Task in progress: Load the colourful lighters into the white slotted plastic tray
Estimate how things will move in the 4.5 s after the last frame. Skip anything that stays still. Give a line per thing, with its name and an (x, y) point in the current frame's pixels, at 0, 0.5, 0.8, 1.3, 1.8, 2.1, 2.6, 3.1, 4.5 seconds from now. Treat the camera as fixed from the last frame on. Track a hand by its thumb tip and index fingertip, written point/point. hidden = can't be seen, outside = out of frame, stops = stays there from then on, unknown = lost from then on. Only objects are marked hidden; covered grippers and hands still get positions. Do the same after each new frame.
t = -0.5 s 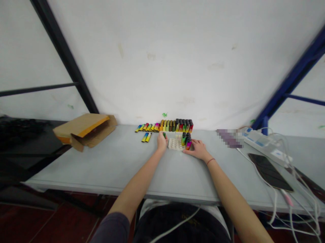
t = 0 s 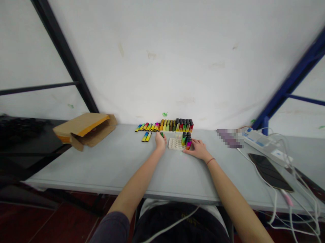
green and yellow lighter: (165, 134) (167, 133) (179, 136) (183, 141) stops
silver and yellow lighter: (148, 137) (148, 137) (148, 137) (148, 137) (148, 137) (151, 134) (160, 133) (166, 136) (165, 135)

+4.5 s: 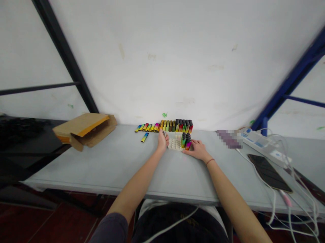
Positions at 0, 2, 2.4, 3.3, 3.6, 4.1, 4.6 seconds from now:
blue and yellow lighter: (145, 138) (161, 134) (167, 135) (166, 136) (165, 136) (177, 135) (181, 136)
left hand: (162, 129)/(167, 135) (160, 127)/(162, 130) (167, 126)/(168, 132) (162, 131)/(167, 137) (162, 132)/(165, 137) (179, 136)/(180, 133) (181, 138)/(182, 133)

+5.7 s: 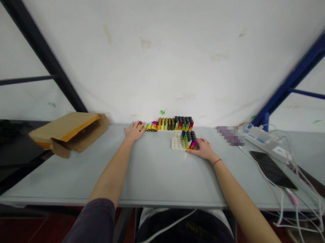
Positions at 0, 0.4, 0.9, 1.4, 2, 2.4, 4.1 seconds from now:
blue and yellow lighter: (130, 129) (129, 130) (127, 128) (128, 139) (135, 137) stops
red and yellow lighter: (140, 124) (137, 126) (136, 125) (139, 137) hidden hidden (148, 140)
green and yellow lighter: (144, 126) (142, 127) (142, 127) (145, 138) (154, 135) hidden (152, 136)
silver and yellow lighter: (146, 127) (144, 130) (144, 129) (148, 143) (157, 138) (162, 136) hidden
left hand: (145, 128)/(145, 124) (141, 133)/(143, 130) (143, 131)/(144, 127) (146, 148)/(147, 141) (158, 141)/(156, 137) (160, 139)/(160, 136) unknown

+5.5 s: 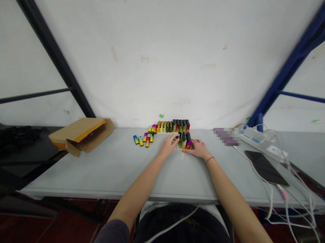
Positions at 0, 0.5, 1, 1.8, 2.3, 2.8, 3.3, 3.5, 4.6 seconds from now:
green and yellow lighter: (152, 138) (152, 138) (157, 137) (164, 137) (160, 137) (159, 137) (164, 132) (176, 137) (180, 140)
left hand: (179, 139)/(180, 135) (172, 136)/(172, 131) (157, 140)/(157, 139) (163, 131)/(166, 135) (158, 134)/(161, 138) (157, 134)/(161, 138) (167, 132)/(168, 133) (178, 137)/(178, 135) (150, 136)/(145, 132)

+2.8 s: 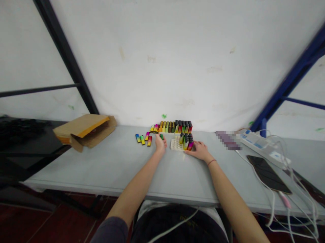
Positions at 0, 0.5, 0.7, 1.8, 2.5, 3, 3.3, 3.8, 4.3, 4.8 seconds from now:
blue and yellow lighter: (138, 138) (138, 138) (138, 138) hidden (144, 136) stops
red and yellow lighter: (150, 141) (150, 141) (150, 141) hidden (157, 138) (159, 140) (162, 139) (161, 134) (163, 137) (160, 136)
magenta and yellow lighter: (147, 136) (147, 136) (147, 136) (147, 136) (152, 135) hidden hidden hidden (154, 138) (154, 138)
green and yellow lighter: (161, 136) (167, 132) (178, 137) (182, 141) stops
left hand: (159, 134)/(163, 137) (170, 132)/(171, 134) (180, 137)/(180, 136) (153, 135)/(147, 131) (159, 137)/(155, 134) (156, 135)/(154, 134) (162, 139)/(161, 138) (166, 134)/(164, 134) (160, 129)/(164, 137) (157, 132)/(160, 137)

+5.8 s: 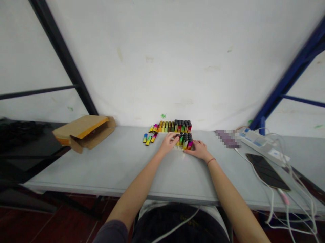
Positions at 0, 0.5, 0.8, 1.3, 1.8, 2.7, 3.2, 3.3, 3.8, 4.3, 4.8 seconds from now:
red and yellow lighter: (176, 137) (181, 142) (181, 142) (181, 142) (181, 142) (181, 142) (181, 142) (181, 142) (181, 142) hidden hidden
magenta and yellow lighter: (154, 138) (154, 138) (154, 138) (158, 138) (163, 139) (165, 138) (161, 137) (160, 137) (163, 136) (180, 143) (181, 143)
left hand: (179, 137)/(179, 135) (181, 141)/(182, 137) (180, 141)/(182, 137) (159, 136)/(158, 135) (162, 141)/(161, 139) (163, 130)/(166, 138) (158, 133)/(162, 137) (157, 133)/(162, 137) (159, 131)/(165, 136) (179, 138)/(181, 136) (181, 141)/(182, 137)

